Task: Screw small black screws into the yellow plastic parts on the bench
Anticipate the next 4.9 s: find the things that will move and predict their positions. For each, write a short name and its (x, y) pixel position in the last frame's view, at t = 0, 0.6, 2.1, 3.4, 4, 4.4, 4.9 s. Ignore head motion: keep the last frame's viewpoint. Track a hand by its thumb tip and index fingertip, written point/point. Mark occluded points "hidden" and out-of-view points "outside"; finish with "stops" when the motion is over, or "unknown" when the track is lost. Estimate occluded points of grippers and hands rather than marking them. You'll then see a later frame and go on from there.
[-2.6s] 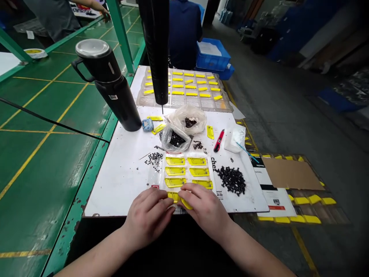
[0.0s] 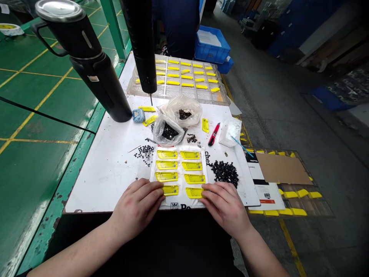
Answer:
left hand: (161, 197)/(166, 192) (162, 197)/(166, 193) (161, 198)/(165, 193) (169, 198)/(167, 179) stops
right hand: (203, 198)/(203, 194) (204, 195)/(203, 188) (204, 193)/(202, 186) (198, 206)/(197, 181) stops

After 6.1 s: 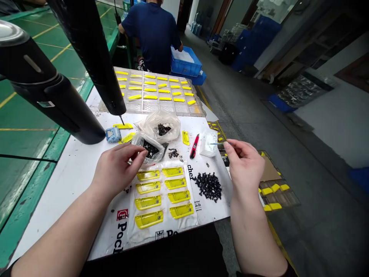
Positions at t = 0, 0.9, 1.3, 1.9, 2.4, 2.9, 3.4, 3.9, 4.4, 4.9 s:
thin blue applicator stick: (223, 144) (228, 142) (227, 142) (234, 140) (205, 153) (184, 167) (185, 168) (184, 168) (183, 167) (185, 171)
left hand: (146, 153)/(145, 154) (152, 157)/(150, 158) (153, 158)/(150, 159) (153, 158)/(151, 160) (149, 156)/(149, 158) stops
right hand: (226, 144)/(228, 141) (240, 142)/(245, 143) (240, 142)/(244, 144) (250, 143)/(254, 146) (226, 150)/(229, 149) (199, 165)/(200, 163) stops

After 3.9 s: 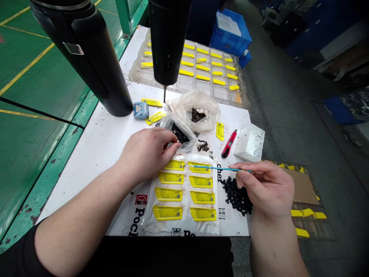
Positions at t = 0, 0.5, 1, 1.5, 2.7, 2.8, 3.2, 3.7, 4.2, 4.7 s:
thin blue applicator stick: (220, 168) (220, 168) (221, 173) (218, 174) (218, 178) (217, 182) (214, 186) (214, 182) (213, 187) (212, 196)
right hand: (237, 171)/(242, 169) (237, 171)/(241, 169) (240, 172)/(244, 167) (236, 171)/(240, 166) (238, 172)/(241, 167) (237, 175)/(239, 169) (234, 177)/(235, 173) (230, 177)/(232, 172) (231, 179)/(231, 173) (227, 184)/(228, 179)

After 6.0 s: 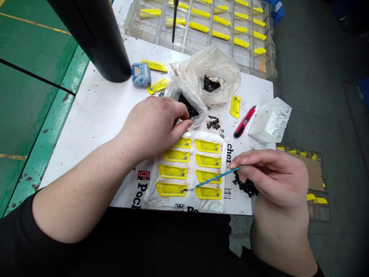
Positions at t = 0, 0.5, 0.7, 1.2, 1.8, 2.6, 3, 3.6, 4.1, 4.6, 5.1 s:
thin blue applicator stick: (220, 176) (265, 153) (308, 130) (275, 140) (269, 140) (274, 142) (266, 151) (260, 149) (260, 148) (265, 149) (266, 148)
left hand: (189, 122)/(184, 123) (189, 123)/(185, 124) (191, 125)/(186, 127) (213, 156)/(210, 147) (211, 162)/(211, 153) (211, 164)/(208, 154) (212, 164)/(211, 154) (213, 167)/(213, 155) stops
right hand: (237, 169)/(240, 163) (294, 155)/(302, 151) (356, 138)/(361, 141) (302, 134)/(305, 132) (291, 133)/(293, 130) (308, 134)/(310, 130) (298, 136)/(297, 134) (282, 138)/(286, 131) (281, 136)/(284, 128) (287, 140)/(291, 128) (290, 140)/(290, 131)

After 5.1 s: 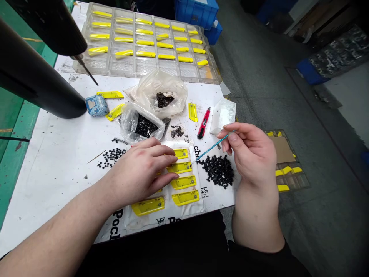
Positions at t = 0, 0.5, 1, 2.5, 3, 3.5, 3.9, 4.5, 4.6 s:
thin blue applicator stick: (214, 145) (226, 141) (263, 117) (254, 121) (255, 120) (258, 123) (225, 150) (218, 158) (217, 158)
right hand: (228, 134)/(225, 128) (246, 130)/(252, 121) (298, 119)/(300, 125) (268, 119)/(272, 120) (274, 120)/(277, 120) (295, 119)/(295, 127) (242, 133)/(241, 127) (229, 140)/(230, 134) (228, 140)/(229, 135)

